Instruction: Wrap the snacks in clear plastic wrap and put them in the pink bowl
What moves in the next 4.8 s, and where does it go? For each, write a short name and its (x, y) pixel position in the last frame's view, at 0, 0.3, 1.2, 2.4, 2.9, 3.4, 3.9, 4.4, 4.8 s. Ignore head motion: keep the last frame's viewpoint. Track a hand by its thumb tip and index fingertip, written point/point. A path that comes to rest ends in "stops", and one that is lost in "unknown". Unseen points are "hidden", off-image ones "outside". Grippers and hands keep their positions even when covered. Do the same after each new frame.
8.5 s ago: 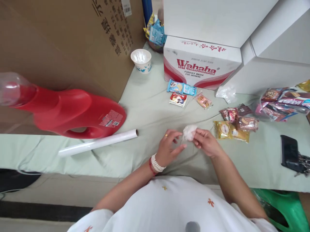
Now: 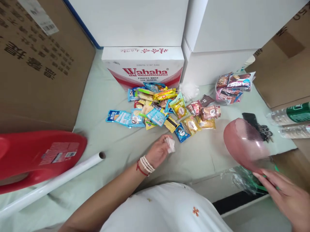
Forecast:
clear plastic wrap sheet: (170, 144) (162, 143) (163, 151) (163, 151) (163, 151) (168, 154) (162, 150) (154, 146) (160, 143)
translucent pink bowl: (245, 144) (237, 128) stops
clear container of brown and pink snacks: (233, 88) (233, 88) (233, 88) hidden (245, 70) (242, 75) stops
left hand: (173, 145)/(172, 138) (162, 144)/(159, 139) (153, 147)/(155, 148) (153, 148)/(154, 149) (150, 147)/(152, 147) (167, 158)/(167, 157) (163, 156)/(163, 154) (139, 152)/(137, 152) (159, 148)/(161, 151)
right hand: (251, 174)/(251, 169) (235, 148)/(235, 140) (207, 109)/(205, 108) unknown

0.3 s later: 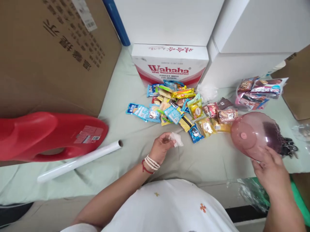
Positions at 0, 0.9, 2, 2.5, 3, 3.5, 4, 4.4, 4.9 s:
clear plastic wrap sheet: (176, 139) (176, 148) (176, 148) (176, 148) (180, 151) (175, 146) (169, 141) (175, 139) (167, 137)
clear container of brown and pink snacks: (258, 93) (258, 93) hidden (276, 74) (272, 79) stops
left hand: (178, 140)/(174, 136) (168, 141)/(169, 144) (167, 143)/(168, 144) (164, 141)/(165, 141) (179, 155)/(178, 154) (176, 152)/(175, 151) (155, 145)/(152, 144) (173, 144)/(175, 147) (155, 136)/(153, 138)
right hand: (253, 156)/(253, 148) (227, 112)/(224, 110) unknown

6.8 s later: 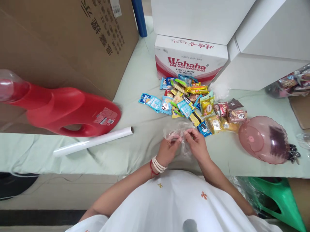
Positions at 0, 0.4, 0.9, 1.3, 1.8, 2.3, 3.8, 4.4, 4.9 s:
clear plastic wrap sheet: (180, 135) (176, 142) (179, 138) (177, 138) (175, 134) (176, 140) (171, 141) (181, 147) (179, 148)
left hand: (183, 138)/(181, 139) (168, 133)/(167, 140) (163, 131)/(161, 136) (159, 130)/(158, 136) (164, 133)/(164, 136) (160, 148)/(157, 150) (164, 153)/(165, 145) (170, 155)/(170, 140) (169, 154)/(162, 136)
right hand: (185, 133)/(185, 136) (191, 136)/(191, 139) (203, 128)/(197, 134) (189, 135)/(189, 137) (196, 140)/(194, 141) (203, 139)/(204, 141) (176, 162)/(170, 156) (197, 133)/(196, 131) (193, 133)/(193, 133)

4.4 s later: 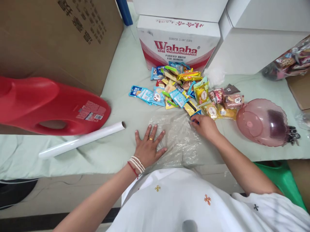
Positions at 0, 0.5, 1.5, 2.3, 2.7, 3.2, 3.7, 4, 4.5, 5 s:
clear plastic wrap sheet: (177, 139) (174, 139) (174, 139) (171, 140) (169, 141) (170, 142) (164, 142) (168, 138) (168, 127) (161, 127)
light blue snack packet: (178, 98) (178, 98) (178, 99) (168, 134) stops
left hand: (165, 147)/(164, 132) (165, 147)/(156, 129) (157, 141)/(157, 128) (157, 141)/(154, 126) (157, 140)/(154, 126) (157, 140)/(154, 126) (146, 143)/(147, 129) (143, 160)/(153, 146) (143, 136)/(144, 139) (150, 128)/(139, 114)
right hand: (192, 122)/(191, 121) (188, 123)/(188, 123) (181, 98)/(172, 92) (167, 130)/(165, 124) (149, 103)/(150, 94) (149, 95)/(150, 79) (174, 151)/(169, 139) (192, 153)/(186, 149) (191, 125)/(193, 127) (169, 118)/(168, 112)

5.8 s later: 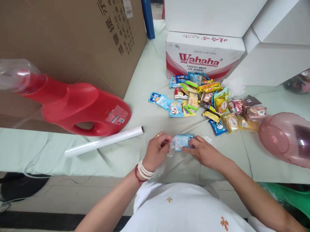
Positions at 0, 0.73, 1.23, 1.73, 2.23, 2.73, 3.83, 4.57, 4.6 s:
wrapped brown snack packet: (255, 112) (255, 112) (255, 112) (255, 112) (255, 112) (255, 112) (253, 117) (255, 123) (255, 123)
clear plastic wrap sheet: (184, 142) (188, 139) (213, 144) (271, 132) (272, 132) (272, 132) (272, 132) hidden hidden
light blue snack packet: (184, 142) (188, 139) (213, 144) (271, 132) (272, 132) (272, 132) (272, 132) hidden hidden
yellow snack packet: (231, 122) (231, 122) (231, 122) (231, 122) (230, 123) (308, 129) (290, 141) hidden hidden
left hand: (167, 145)/(173, 144) (185, 141)/(182, 134) (200, 158)/(199, 144) (173, 150)/(171, 147) (171, 150)/(172, 149) (171, 150)/(173, 150) stops
right hand: (192, 151)/(182, 151) (192, 144)/(187, 143) (224, 145)/(219, 140) (275, 123)/(274, 125) (225, 122)/(230, 125) (301, 130)/(299, 129) (256, 116)/(255, 113) (260, 129)/(259, 127) (260, 130)/(258, 127)

